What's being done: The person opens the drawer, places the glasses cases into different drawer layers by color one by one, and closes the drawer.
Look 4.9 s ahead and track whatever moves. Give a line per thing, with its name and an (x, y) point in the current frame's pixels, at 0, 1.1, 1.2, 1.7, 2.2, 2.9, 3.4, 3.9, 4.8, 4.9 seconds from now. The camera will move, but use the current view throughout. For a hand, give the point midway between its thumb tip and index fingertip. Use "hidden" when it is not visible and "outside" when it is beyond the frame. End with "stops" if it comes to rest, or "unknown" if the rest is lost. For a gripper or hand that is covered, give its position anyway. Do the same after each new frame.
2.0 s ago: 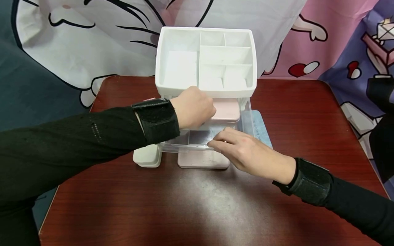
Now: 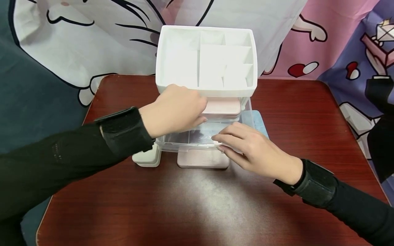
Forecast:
left hand: (194, 117) (175, 129) (173, 130) (172, 136) (176, 151) (187, 179) (184, 179) (179, 166) (186, 159) (185, 158)
right hand: (211, 144) (229, 132) (231, 132) (237, 133) (236, 141) (217, 179) (213, 177) (219, 164) (218, 160) (217, 159)

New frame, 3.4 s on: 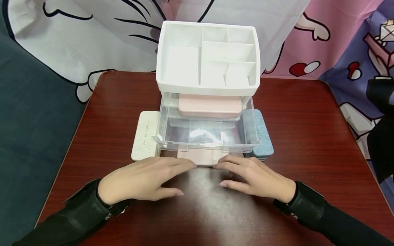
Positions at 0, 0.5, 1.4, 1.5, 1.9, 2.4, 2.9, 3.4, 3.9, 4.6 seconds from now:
pink glasses case: (204, 156) (204, 156) (204, 156) (204, 156) (204, 156) (204, 158) (204, 162) (206, 169) (208, 177) (210, 181)
left hand: (184, 179) (179, 165) (186, 158) (185, 157) (183, 156) (183, 155) (183, 157) (182, 165) (177, 176) (176, 176)
right hand: (214, 177) (219, 164) (218, 159) (218, 158) (217, 158) (217, 160) (219, 165) (220, 168) (223, 176) (232, 181)

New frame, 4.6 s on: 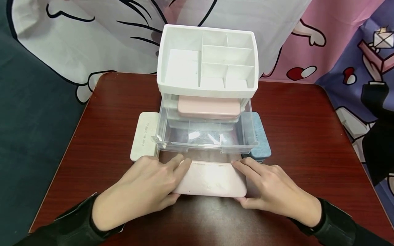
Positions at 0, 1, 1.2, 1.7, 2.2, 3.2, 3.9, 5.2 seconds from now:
pink glasses case: (210, 179) (214, 164) (215, 159) (219, 137) (217, 125) (213, 124) (214, 125) (212, 127)
left hand: (175, 176) (175, 159) (175, 156) (183, 135) (176, 127) (175, 129) (178, 128) (181, 120)
right hand: (231, 181) (241, 164) (243, 158) (248, 137) (244, 124) (236, 124) (236, 127) (233, 131)

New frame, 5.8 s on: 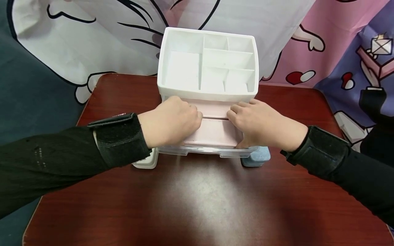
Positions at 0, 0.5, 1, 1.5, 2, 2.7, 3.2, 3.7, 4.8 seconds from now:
clear plastic drawer: (206, 148) (206, 148) (206, 148) (206, 148) (206, 148) (206, 148) (206, 148) (206, 134) (205, 126)
left hand: (182, 121) (178, 125) (178, 133) (174, 127) (172, 124) (157, 135) (153, 138) (157, 139) (158, 130)
right hand: (233, 137) (232, 136) (232, 134) (232, 133) (240, 130) (249, 139) (247, 145) (243, 141) (241, 133)

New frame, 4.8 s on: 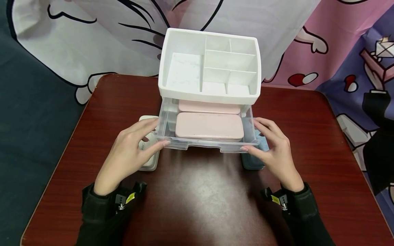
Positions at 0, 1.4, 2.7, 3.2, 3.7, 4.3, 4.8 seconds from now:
clear plastic drawer: (207, 130) (207, 120) (208, 112) (207, 109) stops
left hand: (159, 132) (160, 111) (164, 104) (164, 103) (164, 105) (163, 106) (174, 123)
right hand: (243, 136) (242, 117) (239, 104) (238, 104) (238, 104) (240, 102) (246, 94)

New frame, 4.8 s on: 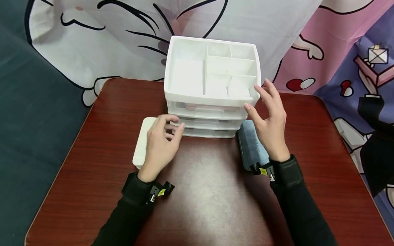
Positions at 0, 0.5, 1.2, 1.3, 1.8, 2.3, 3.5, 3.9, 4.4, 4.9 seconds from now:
clear plastic drawer: (206, 124) (206, 124) (205, 123) (206, 123) (205, 123) (205, 125) (207, 130) (207, 133) (207, 136) (207, 138)
left hand: (178, 123) (198, 130) (202, 124) (202, 123) (203, 123) (203, 126) (204, 138) (204, 142) (204, 148) (203, 153)

